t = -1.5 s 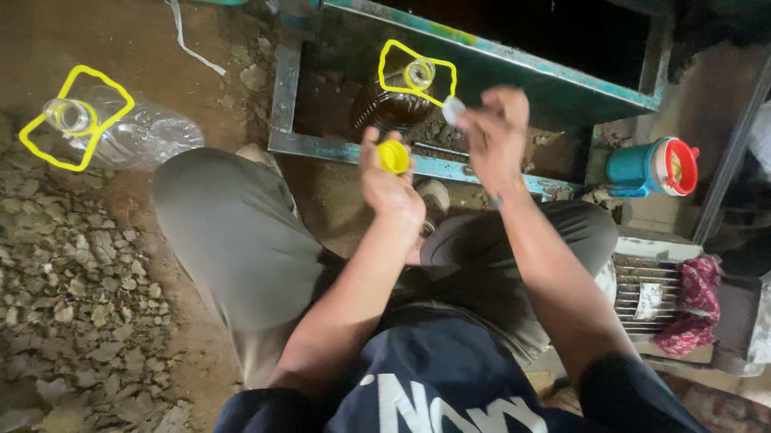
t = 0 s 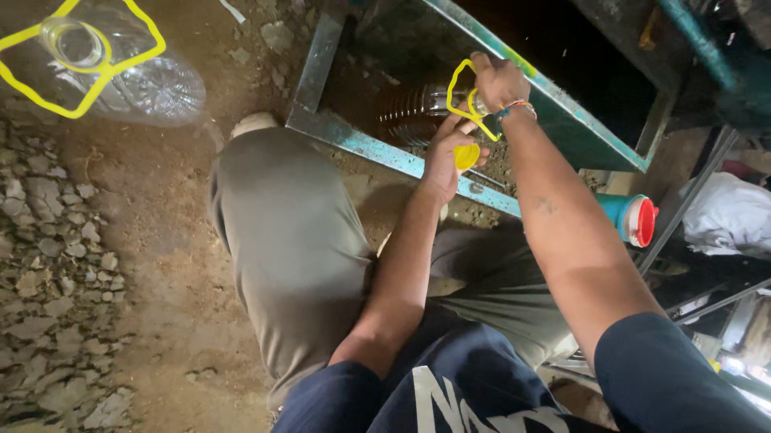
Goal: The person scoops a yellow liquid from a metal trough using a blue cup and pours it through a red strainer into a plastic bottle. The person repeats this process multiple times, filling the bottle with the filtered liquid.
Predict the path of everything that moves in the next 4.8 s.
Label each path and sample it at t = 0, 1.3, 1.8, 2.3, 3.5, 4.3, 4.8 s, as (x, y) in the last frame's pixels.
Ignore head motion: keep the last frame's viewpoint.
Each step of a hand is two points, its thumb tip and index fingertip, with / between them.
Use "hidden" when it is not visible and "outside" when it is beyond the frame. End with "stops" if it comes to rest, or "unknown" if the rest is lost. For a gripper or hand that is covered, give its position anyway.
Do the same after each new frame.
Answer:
oil-filled plastic bottle with yellow handle: (431, 111) (431, 111) (430, 111) (431, 106) (432, 104) (453, 115) (450, 112)
yellow bottle cap: (466, 155) (483, 152) (496, 96) (491, 101) hidden (491, 109) (479, 109)
left hand: (468, 141)/(468, 105) (438, 122)/(453, 123) (457, 115)/(467, 110) (458, 119)/(461, 115) (483, 125)/(476, 82) (495, 131)/(462, 53) (451, 130)/(406, 89)
right hand: (471, 50)/(474, 69) (487, 154)/(494, 148) (483, 105)/(495, 78) (493, 82)/(516, 82) (484, 82)/(499, 86) (526, 67)/(502, 101) (487, 84)/(495, 96)

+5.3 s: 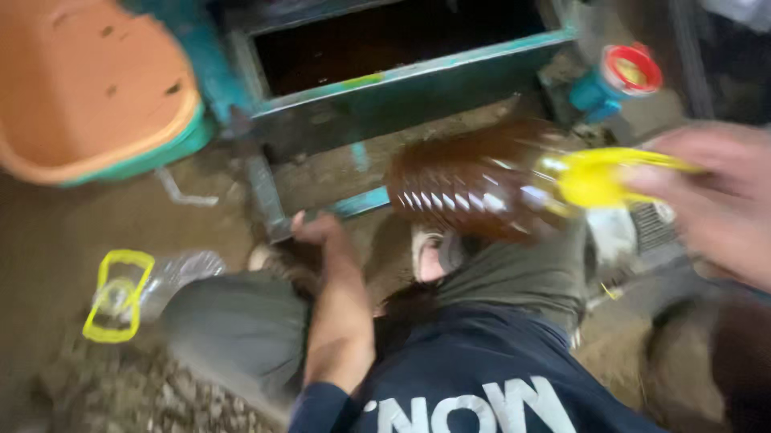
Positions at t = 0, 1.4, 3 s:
oil-filled plastic bottle with yellow handle: (494, 183) (685, 302) hidden
clear plastic bottle with yellow handle: (159, 286) (159, 286) (151, 300)
yellow bottle cap: (587, 180) (725, 316) hidden
left hand: (304, 207)/(302, 210) (345, 196)/(346, 195) (80, 412)/(74, 412)
right hand: (578, 166)/(582, 150) (756, 296)/(765, 305) unknown

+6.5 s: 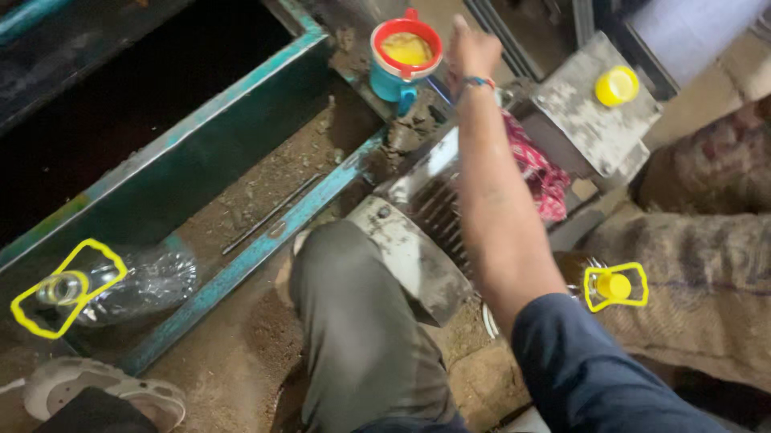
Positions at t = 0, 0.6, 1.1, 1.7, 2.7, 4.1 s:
red strainer: (406, 47) (413, 40) outside outside (107, 249) (10, 301)
white funnel: hidden (387, 47) outside outside (81, 273) (4, 312)
blue plastic cup: (394, 77) (394, 77) (394, 77) (394, 77) (394, 77) (392, 37)
left hand: (64, 318)/(58, 277) (141, 371)/(143, 324) (147, 401)/(152, 349) outside/(175, 396) outside outside/(143, 397)
right hand: (459, 21)/(455, 47) (418, 68)/(416, 66) (466, 20)/(464, 30) outside/(388, 10) (189, 258)/(192, 274) (412, 47)/(417, 52)

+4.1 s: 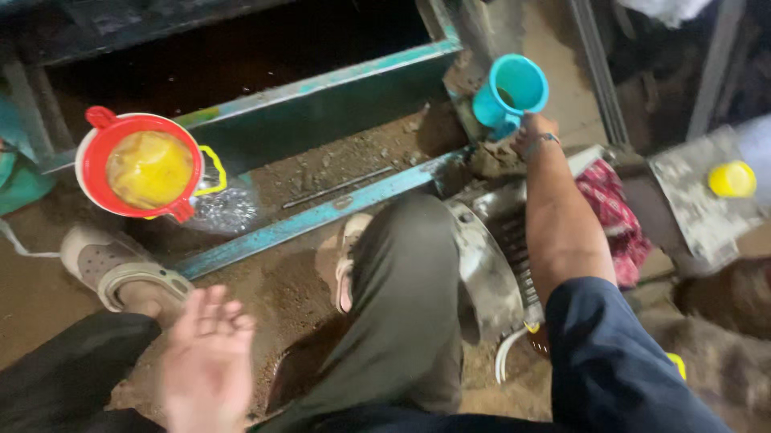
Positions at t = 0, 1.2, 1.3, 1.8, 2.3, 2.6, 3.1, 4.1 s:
blue plastic cup: (511, 91) outside outside (158, 45) (139, 68) (136, 75) (118, 80) (233, 43)
left hand: (174, 318)/(192, 294) (210, 188)/(242, 192) (216, 183)/(240, 186) (212, 180)/(230, 178) (227, 179)/(241, 176) (233, 179)/(246, 176) (216, 179)/(235, 173) (220, 185)/(232, 176)
right hand: (527, 106)/(529, 112) (370, 23)/outside (313, 16)/outside (204, 58)/(168, 3) (191, 85)/(139, 37) (191, 95)/(135, 56) (180, 115)/(123, 92) (263, 50)/(265, 25)

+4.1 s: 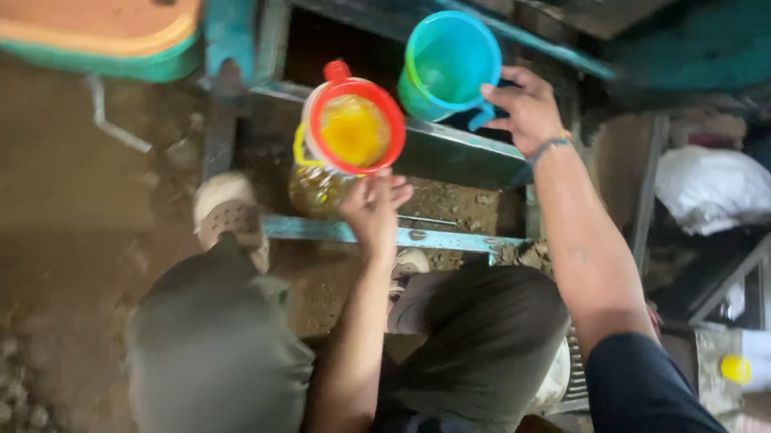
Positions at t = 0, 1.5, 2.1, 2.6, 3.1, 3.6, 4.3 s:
blue plastic cup: (449, 67) (505, 131) (502, 133) (495, 135) (492, 137) (489, 136) (477, 107)
left hand: (383, 174)/(390, 171) (395, 167)/(393, 163) (398, 166)/(397, 161) (396, 168)/(394, 161) (396, 167)/(394, 159) (396, 168)/(394, 161) (390, 166)/(392, 158)
right hand: (486, 91)/(492, 72) (510, 139)/(524, 124) (507, 140)/(520, 125) (506, 144)/(516, 133) (505, 147)/(515, 136) (503, 147)/(513, 137) (501, 112)/(503, 106)

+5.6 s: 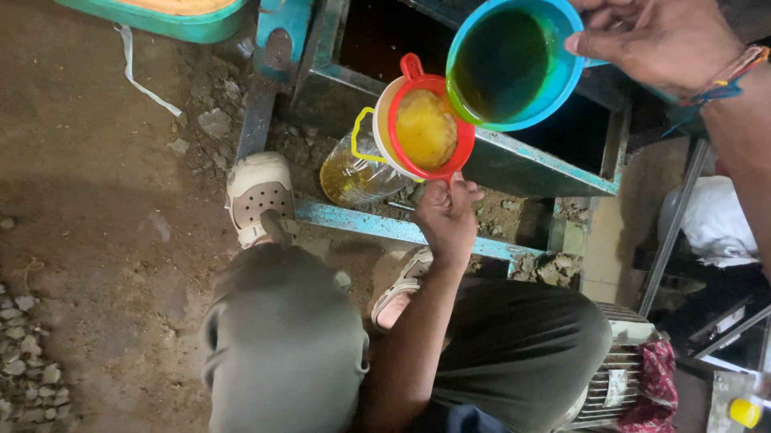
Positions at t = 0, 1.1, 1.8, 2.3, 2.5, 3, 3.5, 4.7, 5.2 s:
blue plastic cup: (514, 63) (509, 63) (492, 63) (486, 66) (482, 64) (481, 63) (476, 70) (517, 69) (519, 63)
right hand: (571, 46)/(565, 18) (563, 49)/(566, 9) (548, 58)/(549, 20) (532, 78)/(527, 41) (522, 91)/(512, 54) (518, 116)/(491, 85) (510, 157)/(481, 119) (574, 52)/(566, 13) (585, 48)/(595, 44)

